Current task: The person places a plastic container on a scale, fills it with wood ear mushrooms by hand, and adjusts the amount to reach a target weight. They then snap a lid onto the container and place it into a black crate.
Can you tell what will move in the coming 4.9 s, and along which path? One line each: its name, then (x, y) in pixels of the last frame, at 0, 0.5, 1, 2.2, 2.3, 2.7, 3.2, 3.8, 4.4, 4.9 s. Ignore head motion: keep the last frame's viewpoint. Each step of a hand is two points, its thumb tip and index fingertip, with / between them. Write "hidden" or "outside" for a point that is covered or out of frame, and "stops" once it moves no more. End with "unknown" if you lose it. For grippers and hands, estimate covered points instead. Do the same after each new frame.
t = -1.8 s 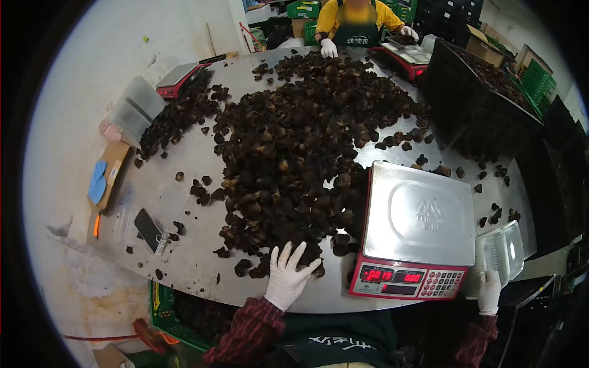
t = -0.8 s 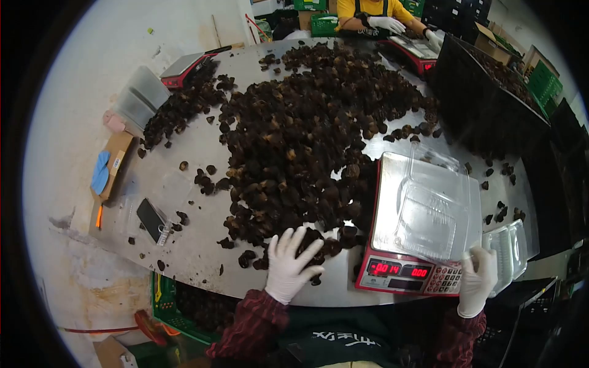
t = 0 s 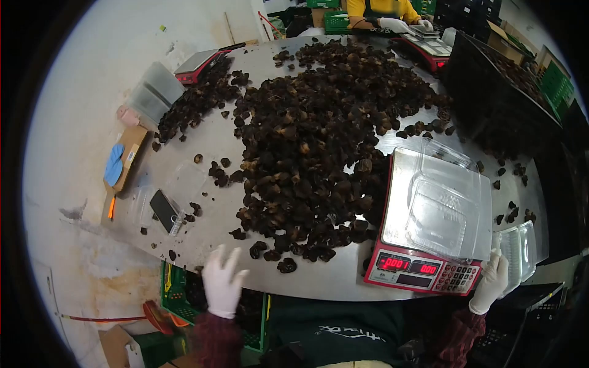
clear plastic clamshell container: (439, 201) (440, 203) (432, 197) (423, 205) stops
handful of dark wood ear mushrooms: (316, 249) (323, 235) (434, 207) (419, 229) stops
left hand: (245, 273)/(236, 252) (327, 243)/(330, 227) (434, 219)/(438, 209) (290, 226)/(292, 211) (285, 222)/(288, 210) (291, 187)/(292, 179) (443, 247)/(459, 219) (412, 202)/(405, 197) (322, 223)/(322, 217) (219, 257)/(217, 252)
right hand: (496, 254)/(490, 256) (475, 241)/(470, 244) (462, 238)/(452, 247) (428, 170)/(442, 172) (420, 174)/(433, 173) (443, 170)/(452, 167) (462, 229)/(465, 216) (448, 208)/(453, 207) (493, 254)/(483, 258) (494, 259)/(484, 260)

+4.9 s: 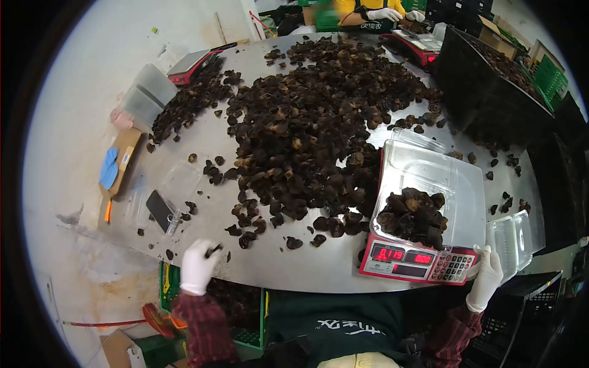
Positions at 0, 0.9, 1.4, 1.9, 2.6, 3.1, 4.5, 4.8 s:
brown wood ear mushroom cluster: hidden (296, 219) (338, 225) (413, 199) (418, 204) stops
left hand: (216, 253)/(214, 248) (284, 221)/(287, 212) (322, 227)/(326, 218) (393, 193)/(404, 186) (323, 216)/(325, 206) (422, 189)/(441, 182) (251, 272)/(245, 250) (336, 240)/(338, 219)
right hand: (489, 246)/(479, 248) (480, 247)/(471, 250) (477, 251)/(469, 253) (474, 254)/(466, 257) (446, 233)/(447, 229) (448, 229)/(445, 227) (480, 236)/(473, 239) (471, 243)/(466, 245)

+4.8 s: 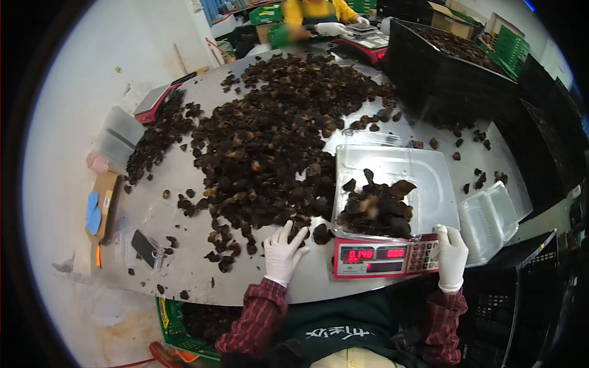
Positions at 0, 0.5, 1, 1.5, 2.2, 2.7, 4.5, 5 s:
clear plastic clamshell container: (375, 190) (375, 190) (375, 190) (375, 190) (376, 188) (375, 188) (576, 270) hidden
handful of dark wood ear mushrooms: (375, 215) (375, 215) (375, 215) (375, 215) (376, 211) (375, 210) (576, 264) hidden
left hand: (307, 250)/(304, 230) (370, 202)/(370, 188) (370, 229)/(377, 184) (378, 223)/(384, 192) (357, 237)/(354, 226) (341, 155)/(335, 143) (308, 226)/(305, 208) (302, 228)/(305, 214)
right hand: (440, 228)/(436, 230) (436, 226)/(431, 230) (432, 215)/(438, 202) (429, 201)/(434, 186) (419, 219)/(424, 219) (419, 227)/(422, 226) unknown

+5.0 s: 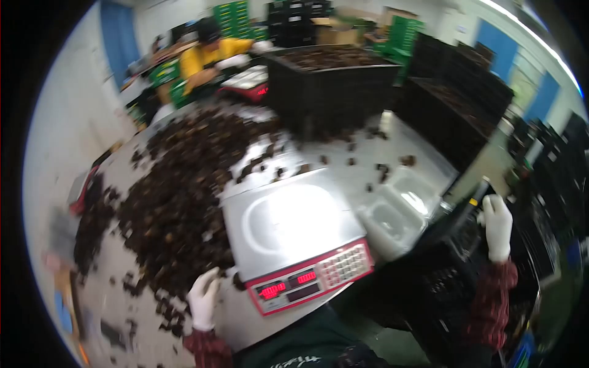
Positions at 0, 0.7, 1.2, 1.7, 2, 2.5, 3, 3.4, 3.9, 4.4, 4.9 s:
clear plastic clamshell container: (399, 208) (399, 206) (396, 206) (393, 206) (388, 209) (272, 224) (278, 223) (270, 227) (271, 232) (269, 231) (267, 229)
handful of dark wood ear mushrooms: hidden hidden hidden (209, 294) (211, 291) (213, 289) (256, 236) (271, 254) stops
left hand: (216, 281)/(214, 269) (228, 294)/(216, 274) (197, 275)/(190, 265) (220, 309)/(208, 294) (227, 302)/(210, 280) (220, 296)/(216, 285) (254, 260)/(255, 247) (226, 274)/(217, 247) (218, 307)/(205, 290) (215, 260)/(213, 247) (232, 279)/(218, 251)
right hand: (485, 201)/(483, 206) (383, 229)/(390, 232) (383, 230)/(392, 235) (388, 234)/(394, 235) (393, 225)/(400, 228) (291, 272)/(294, 265) (309, 245)/(313, 246) (304, 242)/(307, 247) (306, 243)/(309, 245) (304, 248)/(306, 248) (306, 239)/(309, 244)

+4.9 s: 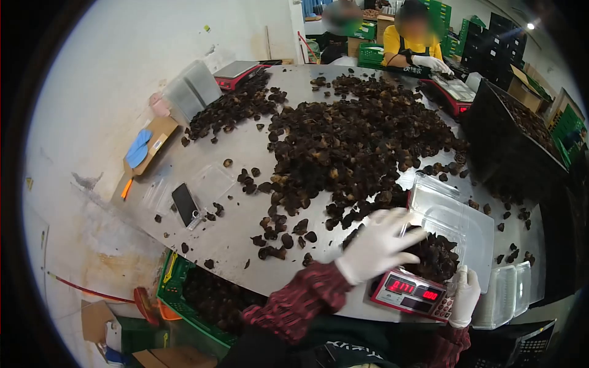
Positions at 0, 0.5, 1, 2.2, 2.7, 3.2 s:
left hand: (409, 262)/(420, 231) (280, 243)/(280, 236) (437, 255)/(445, 245) (384, 228)/(392, 214) (358, 254)/(361, 251) (436, 222)/(440, 215)
right hand: (464, 268)/(458, 272) (473, 273)/(466, 276) (468, 281)/(467, 279) (479, 281)/(467, 291) (474, 287)/(465, 296) (471, 290)/(462, 297)

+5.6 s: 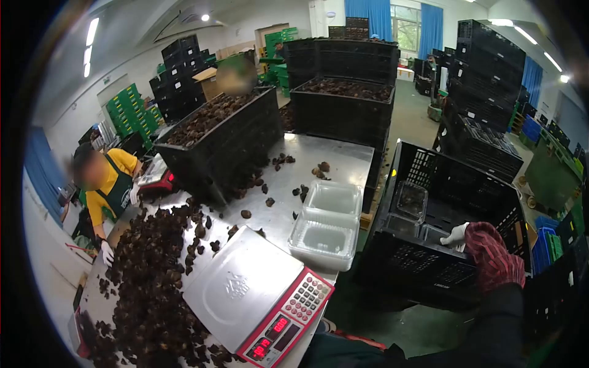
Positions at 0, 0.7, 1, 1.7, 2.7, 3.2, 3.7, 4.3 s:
clear plastic clamshell container: (327, 221) (327, 221) (326, 219) (324, 216) (326, 219) (327, 209) (233, 293) (250, 280)
left hand: outside/(259, 367) outside outside (205, 337)/(194, 328) outside outside outside/(191, 364) outside
right hand: (439, 243)/(453, 252) (379, 204)/(373, 208) (310, 252)/(319, 245) (306, 248)/(323, 249) (321, 247)/(330, 245) (325, 226)/(341, 228) (260, 331)/(260, 320) (285, 283)/(296, 290)

